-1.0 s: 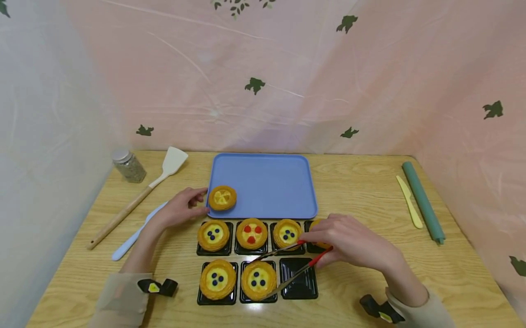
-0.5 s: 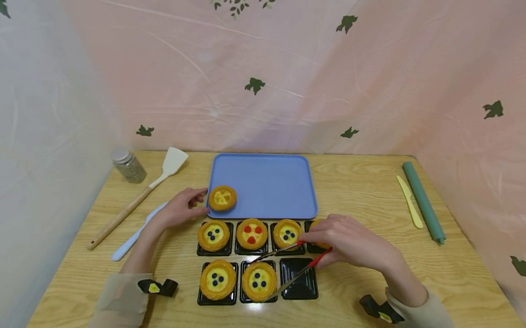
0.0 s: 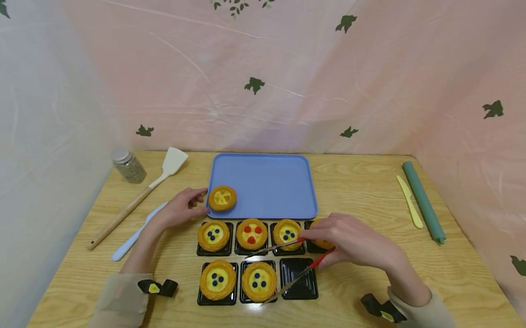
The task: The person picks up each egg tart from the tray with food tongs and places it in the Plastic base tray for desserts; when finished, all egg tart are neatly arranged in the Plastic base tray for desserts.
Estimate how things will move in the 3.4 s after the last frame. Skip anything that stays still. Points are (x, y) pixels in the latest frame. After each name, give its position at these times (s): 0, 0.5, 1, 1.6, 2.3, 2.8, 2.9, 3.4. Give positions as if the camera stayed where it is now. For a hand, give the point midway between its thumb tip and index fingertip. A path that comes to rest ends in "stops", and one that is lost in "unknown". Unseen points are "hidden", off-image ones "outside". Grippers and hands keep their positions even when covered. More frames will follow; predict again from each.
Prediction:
metal food tongs with red handles: (298, 256) (289, 218) (262, 186) (257, 188) stops
right hand: (307, 255) (300, 217) (272, 189) (266, 190) stops

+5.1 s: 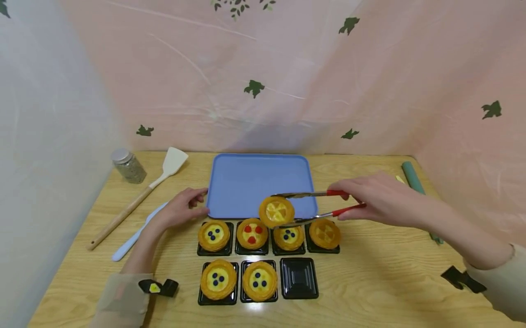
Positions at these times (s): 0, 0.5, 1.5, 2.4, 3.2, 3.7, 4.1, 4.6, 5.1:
metal food tongs with red handles: (322, 205) (346, 252) (342, 262) (342, 263) (343, 263) (345, 264) (344, 265) (345, 262) (347, 226)
egg tart with yellow fruit pieces: (277, 211) (300, 264) (300, 276) stops
right hand: (333, 208) (358, 251) (353, 261) (353, 262) (354, 262) (353, 264) (353, 264) (354, 261) (356, 231)

